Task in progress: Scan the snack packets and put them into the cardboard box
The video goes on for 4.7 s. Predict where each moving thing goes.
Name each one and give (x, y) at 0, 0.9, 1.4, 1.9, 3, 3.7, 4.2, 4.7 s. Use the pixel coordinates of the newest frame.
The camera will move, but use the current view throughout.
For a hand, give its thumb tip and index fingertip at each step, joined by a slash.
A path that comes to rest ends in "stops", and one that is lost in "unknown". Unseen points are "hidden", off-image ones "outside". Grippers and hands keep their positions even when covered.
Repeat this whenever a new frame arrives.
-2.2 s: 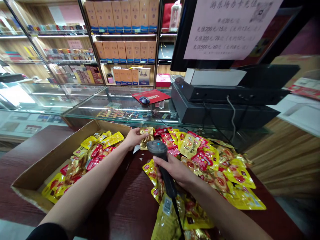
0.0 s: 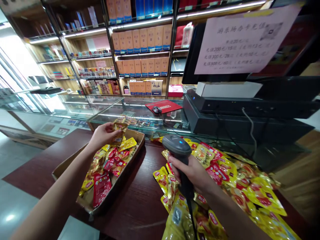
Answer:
black handheld barcode scanner: (182, 162) (203, 159) (209, 158) (192, 163) (172, 177) (172, 177) (172, 177) (178, 169)
small gold snack packet: (119, 129) (117, 162) (117, 162) hidden hidden hidden hidden hidden
small red snack packet: hidden (182, 166) (183, 168) (166, 148) (159, 144) (160, 143) (160, 143) (153, 138)
left hand: (123, 132)/(119, 130) (175, 151)/(173, 149) (181, 167)/(177, 158) (167, 151)/(166, 149) (163, 145)/(160, 144) (163, 144)/(160, 144) (164, 144)/(160, 144) (157, 136)/(153, 137)
right hand: (168, 158)/(171, 162) (189, 154)/(189, 158) (195, 152)/(195, 158) (181, 158)/(182, 164) (164, 172)/(164, 174) (164, 172)/(166, 176) (164, 173)/(165, 175) (168, 165)/(167, 166)

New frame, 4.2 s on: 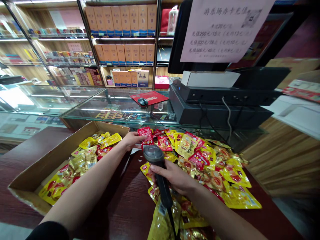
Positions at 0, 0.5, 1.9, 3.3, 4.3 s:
black handheld barcode scanner: (158, 170) (164, 162) (194, 144) (183, 151) (170, 160)
small red snack packet: (146, 136) (137, 132) (100, 160) (100, 160) hidden
small red snack packet: (163, 143) hidden (165, 144) (160, 150) (149, 140)
left hand: (150, 137)/(147, 137) (142, 129)/(139, 130) (164, 143)/(158, 140) (166, 145)/(161, 139) (151, 140)/(151, 137)
right hand: (150, 167)/(152, 169) (153, 160)/(153, 160) (183, 139)/(182, 142) (173, 145)/(173, 149) (162, 157)/(163, 160)

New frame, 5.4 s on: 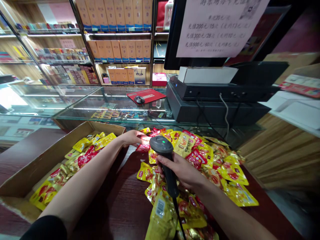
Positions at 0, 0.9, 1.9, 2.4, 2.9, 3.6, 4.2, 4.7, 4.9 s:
black handheld barcode scanner: (166, 161) (127, 164) (184, 149) (168, 157) (165, 155) (158, 166) (154, 171) stops
small red snack packet: (144, 143) (59, 168) hidden hidden hidden hidden hidden hidden hidden
small red snack packet: hidden hidden (159, 133) (145, 136) (141, 137) (145, 139) (141, 139) stops
left hand: (146, 145)/(149, 140) (82, 129)/(86, 123) (158, 136)/(156, 135) (147, 140)/(145, 137) (143, 125)/(147, 134) (149, 139)/(149, 136) (147, 139)/(144, 138) stops
right hand: (158, 157)/(160, 163) (111, 160)/(116, 161) (177, 141)/(173, 143) (159, 148)/(157, 152) (155, 148)/(154, 153) (149, 160)/(150, 163) (145, 166)/(147, 166) stops

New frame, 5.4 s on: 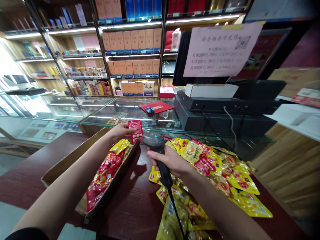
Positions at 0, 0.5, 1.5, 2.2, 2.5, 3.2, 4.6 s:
black handheld barcode scanner: (159, 157) (141, 154) (184, 153) (179, 158) (175, 160) (175, 159) (188, 154)
small red snack packet: (135, 130) (105, 158) hidden hidden hidden hidden hidden
small yellow snack packet: hidden hidden (167, 160) (157, 143) (158, 146) (158, 147) (126, 137)
left hand: (139, 130)/(137, 130) (117, 130)/(118, 128) (170, 170)/(173, 161) (159, 144)/(157, 142) (162, 147)/(159, 145) (160, 150)/(160, 147) (158, 141)/(156, 135)
right hand: (147, 153)/(150, 153) (128, 153)/(132, 152) (174, 151)/(175, 154) (172, 149)/(172, 157) (168, 151)/(167, 160) (168, 151)/(167, 158) (179, 146)/(176, 151)

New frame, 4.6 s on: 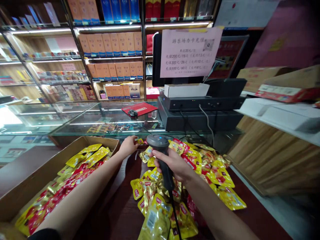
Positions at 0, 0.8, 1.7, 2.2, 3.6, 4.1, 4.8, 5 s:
black handheld barcode scanner: (162, 158) (158, 161) (148, 173) (148, 174) (140, 168) (161, 161) (159, 162) (158, 163)
small yellow snack packet: (139, 141) (130, 148) (132, 157) (131, 158) (66, 164) hidden hidden hidden
small yellow snack packet: (137, 188) (137, 188) (137, 188) (137, 188) (137, 188) (137, 188) (139, 185) (140, 161)
left hand: (140, 146)/(138, 139) (132, 139)/(134, 146) (135, 159)/(134, 154) (134, 161)/(133, 155) (79, 152)/(79, 147) (147, 170)/(145, 163) (141, 193)/(150, 174) (134, 173)/(138, 164)
right hand: (153, 150)/(152, 156) (148, 153)/(147, 156) (139, 164)/(141, 174) (139, 165)/(141, 175) (128, 160)/(127, 169) (152, 152)/(150, 160) (149, 154)/(148, 160) (149, 156)/(148, 163)

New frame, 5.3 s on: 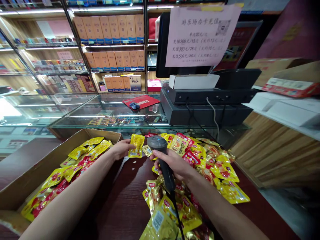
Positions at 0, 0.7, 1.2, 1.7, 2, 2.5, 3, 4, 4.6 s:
black handheld barcode scanner: (162, 159) (150, 172) (150, 172) (151, 171) (155, 168) (153, 168) (175, 166) (144, 143) (159, 152)
small yellow snack packet: (136, 146) (136, 141) (136, 141) (136, 141) (121, 134) (76, 159) hidden hidden hidden
large olive-yellow snack pouch with barcode: (159, 225) (159, 225) (159, 225) (159, 225) (159, 225) (159, 225) outside (119, 179) (125, 171)
yellow snack pouch with red logo: (189, 215) (189, 215) (189, 215) (189, 215) (189, 215) (189, 215) (189, 215) (137, 181) (139, 183)
shiny gold snack packet: (154, 193) (154, 193) (154, 193) (154, 193) (154, 193) (154, 193) (145, 175) (133, 152) (135, 152)
left hand: (139, 147)/(139, 144) (139, 142)/(134, 141) (138, 141)/(133, 141) (138, 141)/(133, 141) (122, 133)/(117, 133) (89, 142)/(87, 142) outside/(174, 180) (131, 169)/(133, 154) (135, 162)/(134, 148)
right hand: (153, 150)/(152, 158) (141, 167)/(143, 173) (141, 167)/(143, 174) (141, 167)/(142, 172) (146, 162)/(144, 164) (145, 162)/(143, 165) (166, 159)/(165, 162) (137, 141)/(137, 141) (148, 150)/(150, 150)

